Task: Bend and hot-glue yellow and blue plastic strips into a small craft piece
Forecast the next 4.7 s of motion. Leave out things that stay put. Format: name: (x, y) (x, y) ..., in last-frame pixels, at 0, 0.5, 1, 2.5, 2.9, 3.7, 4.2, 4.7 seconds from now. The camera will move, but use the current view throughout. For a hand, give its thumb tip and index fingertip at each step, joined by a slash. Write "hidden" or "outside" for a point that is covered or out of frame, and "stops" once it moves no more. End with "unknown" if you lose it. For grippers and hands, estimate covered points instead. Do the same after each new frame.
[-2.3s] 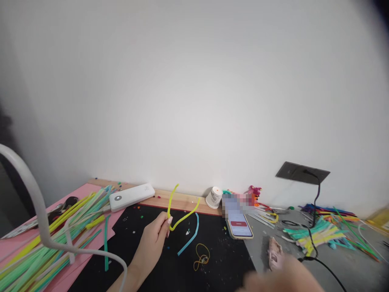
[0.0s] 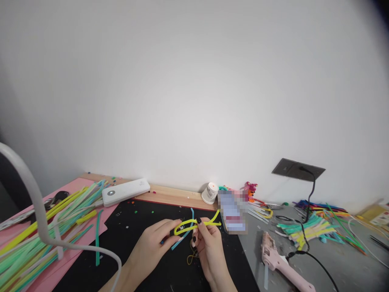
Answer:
left hand: (178, 234)/(182, 223) (177, 234)/(183, 226) (177, 236)/(183, 230) (178, 237)/(184, 234) stops

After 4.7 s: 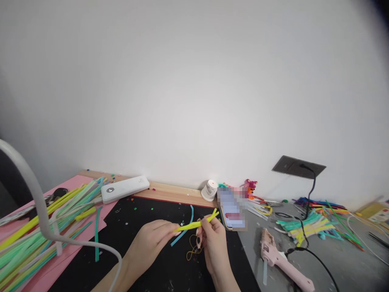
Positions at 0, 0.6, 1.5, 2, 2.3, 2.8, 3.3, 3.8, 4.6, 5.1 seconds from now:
right hand: (202, 215)/(202, 223) (195, 223)/(193, 220) (191, 232)/(192, 224) (192, 230)/(192, 226) (192, 230)/(193, 227) (193, 228)/(193, 226) (193, 228)/(193, 226) (195, 224)/(194, 225) (197, 220)/(194, 221) (191, 228)/(191, 224)

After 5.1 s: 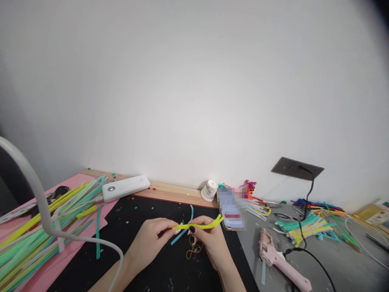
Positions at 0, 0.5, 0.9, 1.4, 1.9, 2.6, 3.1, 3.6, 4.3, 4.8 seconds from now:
left hand: (177, 227)/(182, 230) (177, 229)/(182, 232) (177, 228)/(180, 233) (177, 228)/(182, 228) (177, 229)/(184, 231) (178, 229)/(184, 233) (177, 229)/(181, 235) (176, 228)/(180, 236) (177, 229)/(177, 241) (178, 228)/(182, 230)

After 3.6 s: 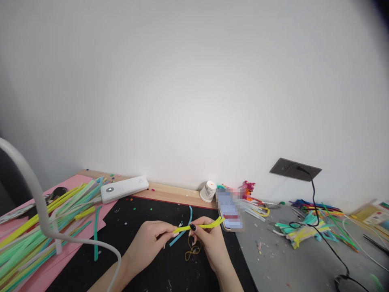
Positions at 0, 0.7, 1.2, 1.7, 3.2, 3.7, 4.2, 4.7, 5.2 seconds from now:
yellow pipe cleaner: (199, 226) (198, 226) (198, 227) (198, 227) (196, 223) (182, 237) (181, 239) (181, 236) (180, 239)
left hand: (175, 229)/(179, 237) (176, 230)/(175, 242) (177, 229)/(181, 231) (176, 229)/(181, 234) (177, 234)/(180, 228) (180, 233)/(182, 238) (182, 242)/(177, 244) (182, 235)/(177, 241) (182, 239)/(178, 243)
right hand: (192, 224)/(192, 226) (192, 224)/(192, 226) (191, 224)/(191, 226) (191, 225)/(191, 227) (200, 219)/(198, 221) (185, 229)/(185, 231) stops

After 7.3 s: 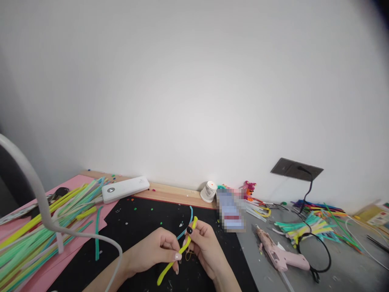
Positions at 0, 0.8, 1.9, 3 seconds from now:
yellow pipe cleaner: (181, 251) (179, 252) (172, 256) (171, 254)
left hand: (182, 257)/(179, 263) (182, 257)/(180, 263) (180, 251)/(180, 261) (181, 248)/(181, 260)
right hand: (188, 229)/(189, 232) (196, 220)/(197, 226) (188, 229)/(189, 234) (189, 228)/(190, 230)

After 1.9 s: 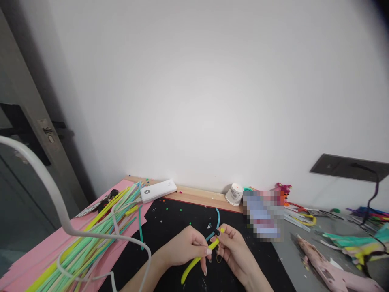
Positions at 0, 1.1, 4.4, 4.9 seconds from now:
yellow pipe cleaner: (203, 255) (202, 253) (199, 218) (201, 219)
pink hot glue gun: (331, 272) (331, 272) (302, 234) (241, 213)
left hand: (211, 251)/(212, 261) (211, 249)/(212, 260) (206, 223)/(208, 230) (210, 223)/(212, 232)
right hand: (216, 231)/(218, 235) (217, 229)/(218, 233) (288, 238)/(277, 215) (230, 219)/(228, 197)

